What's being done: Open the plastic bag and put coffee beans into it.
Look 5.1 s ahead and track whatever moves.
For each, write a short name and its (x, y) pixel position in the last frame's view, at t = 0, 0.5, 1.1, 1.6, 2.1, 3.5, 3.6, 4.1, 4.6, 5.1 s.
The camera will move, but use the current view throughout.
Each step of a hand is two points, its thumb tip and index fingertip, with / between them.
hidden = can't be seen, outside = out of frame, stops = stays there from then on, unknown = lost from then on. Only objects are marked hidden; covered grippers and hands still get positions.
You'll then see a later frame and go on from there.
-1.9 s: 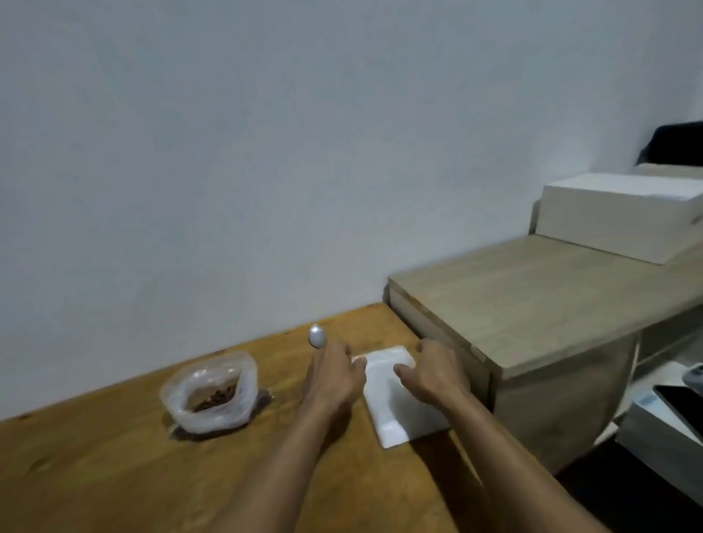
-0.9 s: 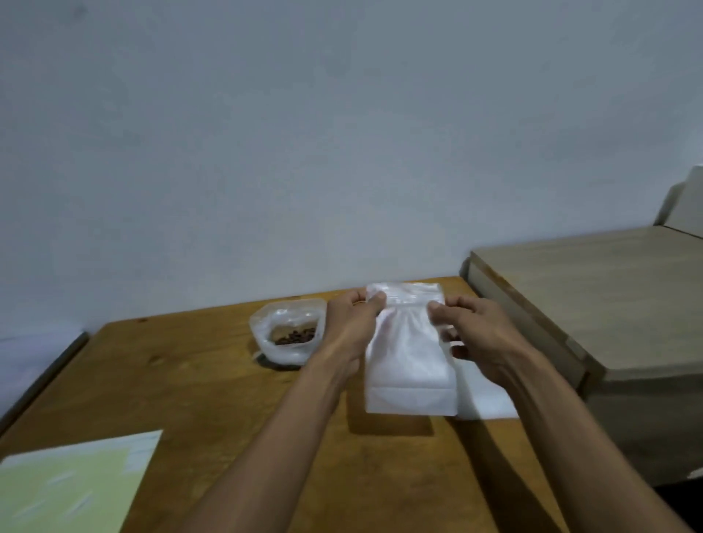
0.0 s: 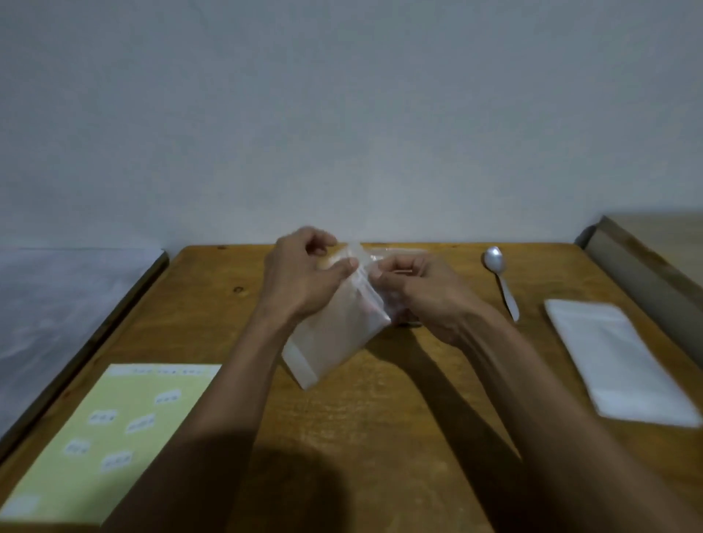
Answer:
translucent zip pouch: (336, 316) (352, 343) (342, 316) (319, 294) (334, 340) (349, 327) (349, 329) (345, 340) (345, 334) (347, 335)
metal spoon: (501, 280) (501, 280) (501, 280) (501, 280) (501, 280) (494, 242) (484, 219) (440, 282) (447, 282) (449, 277)
left hand: (352, 254)/(337, 248) (371, 280)/(361, 307) (351, 297)/(352, 315) (363, 283)/(350, 320) (374, 271)/(336, 288) (394, 336)/(357, 263) (396, 339)/(360, 264) (394, 353)/(361, 276) (395, 339)/(357, 275) (397, 336)/(352, 269)
right hand: (369, 274)/(365, 279) (375, 313)/(364, 311) (369, 303)/(362, 317) (370, 303)/(360, 307) (371, 303)/(349, 280) (516, 242)/(510, 251) (516, 220)/(506, 225) (450, 265)/(437, 277) (485, 268)/(470, 278) (476, 273)/(465, 274)

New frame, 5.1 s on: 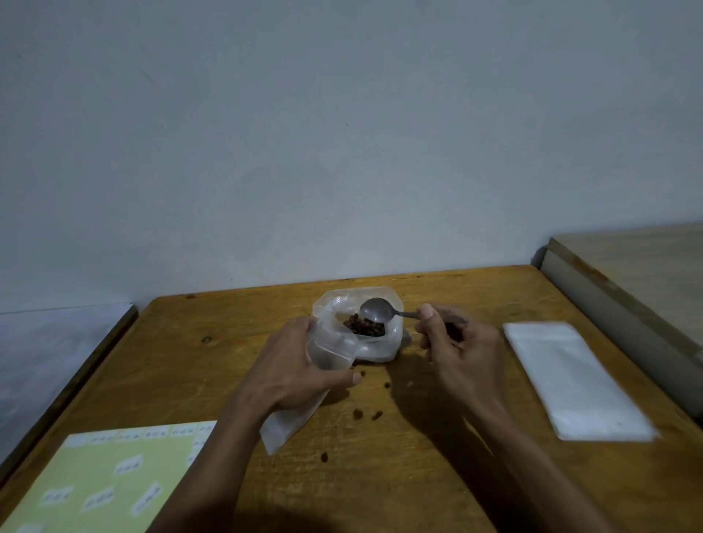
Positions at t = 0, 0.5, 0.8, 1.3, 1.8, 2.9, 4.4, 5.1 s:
translucent zip pouch: (311, 380) (311, 381) (308, 381) (309, 381) (312, 382) (295, 360) (320, 346) (297, 364)
metal spoon: (404, 314) (395, 327) (402, 315) (396, 312) (394, 328) (388, 323) hidden hidden
left hand: (360, 377)/(316, 312) (362, 376)/(321, 311) (362, 377)/(319, 315) (362, 373)/(317, 313) (364, 374)/(320, 312) (344, 346)/(294, 300) (293, 301)/(309, 300) (286, 320)/(290, 312)
right hand: (426, 310)/(416, 312) (412, 316)/(401, 326) (434, 299)/(420, 310) (415, 305)/(405, 305) (410, 316)/(399, 322) (396, 309)/(405, 311) (330, 291)/(325, 297) (321, 303)/(321, 313)

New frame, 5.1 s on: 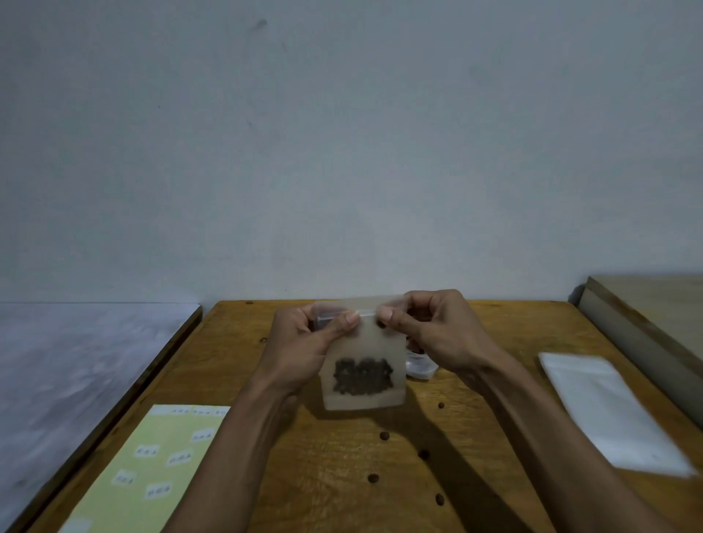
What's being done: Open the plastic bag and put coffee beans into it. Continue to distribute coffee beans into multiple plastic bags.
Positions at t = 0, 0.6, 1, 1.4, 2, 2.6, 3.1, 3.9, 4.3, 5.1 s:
translucent zip pouch: (362, 354) (321, 409) (288, 486) (314, 454) stops
translucent zip pouch: hidden hidden hidden (603, 409) (603, 409) (619, 403) (468, 410) (389, 349) (388, 339) (388, 343)
left hand: (355, 318)/(354, 315) (300, 341)/(301, 356) (281, 416)/(259, 440) (323, 388)/(307, 389) (558, 388)/(549, 397) (584, 373)/(558, 382) (485, 351)/(474, 350) (384, 307)/(384, 328) (401, 309)/(385, 343) (420, 390)/(387, 281)
right hand: (382, 308)/(380, 318) (344, 340)/(342, 348) (322, 413)/(325, 411) (346, 396)/(352, 380) (596, 379)/(619, 369) (647, 373)/(645, 371) (501, 355)/(492, 349) (400, 324)/(383, 325) (399, 320)/(385, 325) (404, 330)/(395, 317)

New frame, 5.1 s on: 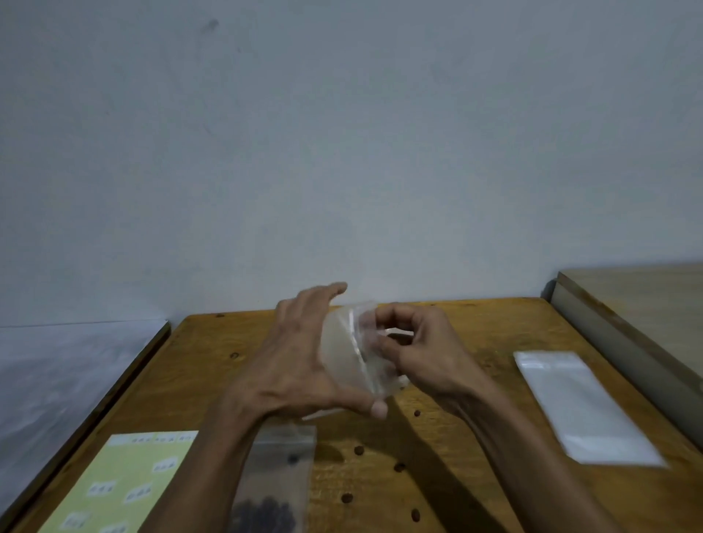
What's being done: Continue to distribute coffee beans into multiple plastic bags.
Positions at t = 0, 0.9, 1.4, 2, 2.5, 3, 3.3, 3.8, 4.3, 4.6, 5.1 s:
translucent zip pouch: (351, 357) (329, 387) (333, 390) (327, 396) (324, 395) (328, 394) (325, 397) (328, 398) (327, 398) (325, 396) (322, 366)
metal spoon: hidden (405, 346) (418, 343) (406, 360) (409, 338) (410, 355) (416, 341) (416, 333) (416, 343) (411, 334) (409, 351)
left hand: (386, 406)/(352, 291) (375, 403)/(348, 331) (382, 397)/(348, 328) (370, 404)/(339, 336) (373, 397)/(339, 334) (376, 397)/(343, 332) (374, 397)/(339, 332) (376, 393)/(341, 331) (376, 396)/(343, 335) (376, 392)/(345, 334) (366, 363)/(317, 305)
right hand: (372, 341)/(361, 328) (419, 336)/(413, 350) (428, 340)/(418, 334) (424, 354)/(410, 363) (427, 325)/(413, 338) (421, 347)/(406, 361) (444, 333)/(428, 345) (427, 330)/(417, 327) (445, 336)/(429, 347) (431, 322)/(418, 330) (421, 346)/(417, 344)

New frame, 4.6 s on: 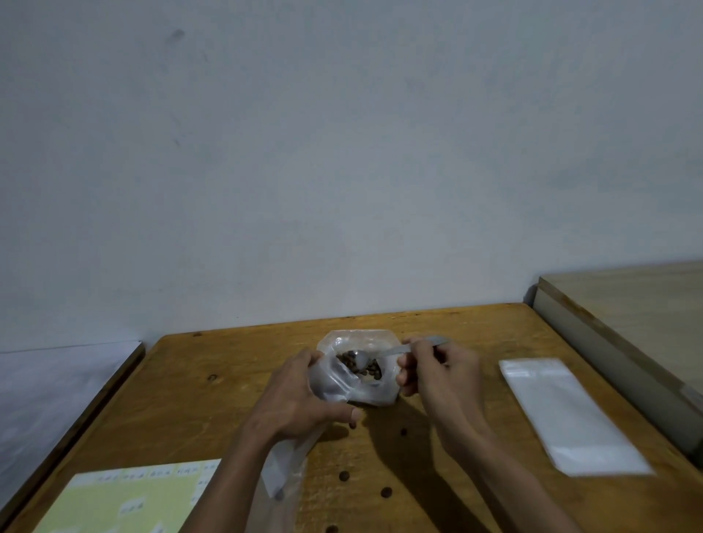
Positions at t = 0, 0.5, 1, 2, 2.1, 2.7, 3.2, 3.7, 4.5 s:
translucent zip pouch: (305, 421) (303, 390) (321, 354) (351, 384) (349, 381) (328, 463) outside (329, 499) (329, 499)
translucent zip pouch: hidden hidden hidden hidden hidden (579, 418) (579, 418) (579, 418) (561, 424)
metal spoon: (393, 351) (394, 366) hidden hidden hidden hidden (383, 368) stops
left hand: (360, 413)/(327, 351) (347, 385)/(296, 323) (346, 368)/(292, 311) (335, 344)/(339, 342) (336, 346)/(343, 342) (310, 380)/(306, 401) (318, 438)/(296, 434) (490, 383)/(475, 370) (545, 424)/(522, 376)
right hand: (414, 338)/(401, 346) (405, 362)/(401, 360) (344, 323)/(347, 323) (350, 337)/(350, 340) (351, 337)/(350, 341) (354, 393)/(354, 397) (342, 454)/(366, 413) (508, 374)/(512, 366) (562, 410)/(596, 386)

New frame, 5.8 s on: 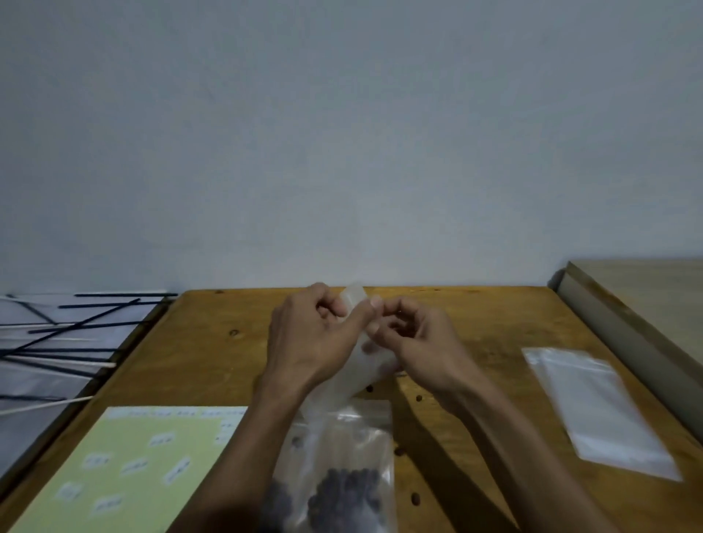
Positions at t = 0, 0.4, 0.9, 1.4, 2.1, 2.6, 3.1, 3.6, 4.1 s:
translucent zip pouch: (349, 352) (364, 353) (345, 321) (331, 344) (321, 363) (332, 365) (332, 366) (344, 366) (337, 377)
metal spoon: hidden hidden hidden hidden (418, 340) (412, 326) (416, 324) (432, 354) (424, 320)
left hand: (375, 297)/(340, 315) (379, 299)/(366, 326) (380, 298)/(359, 333) (387, 307)/(364, 319) (369, 376)/(346, 310) (382, 379)/(347, 318) (380, 383)/(345, 319) (392, 383)/(360, 315) (392, 376)/(358, 325)
right hand: (370, 323)/(365, 316) (379, 319)/(365, 314) (381, 310)/(372, 310) (380, 328)/(364, 321) (424, 342)/(447, 322) (418, 309)/(413, 320) (417, 331)/(413, 320) (446, 344)/(431, 352) (442, 307)/(427, 320)

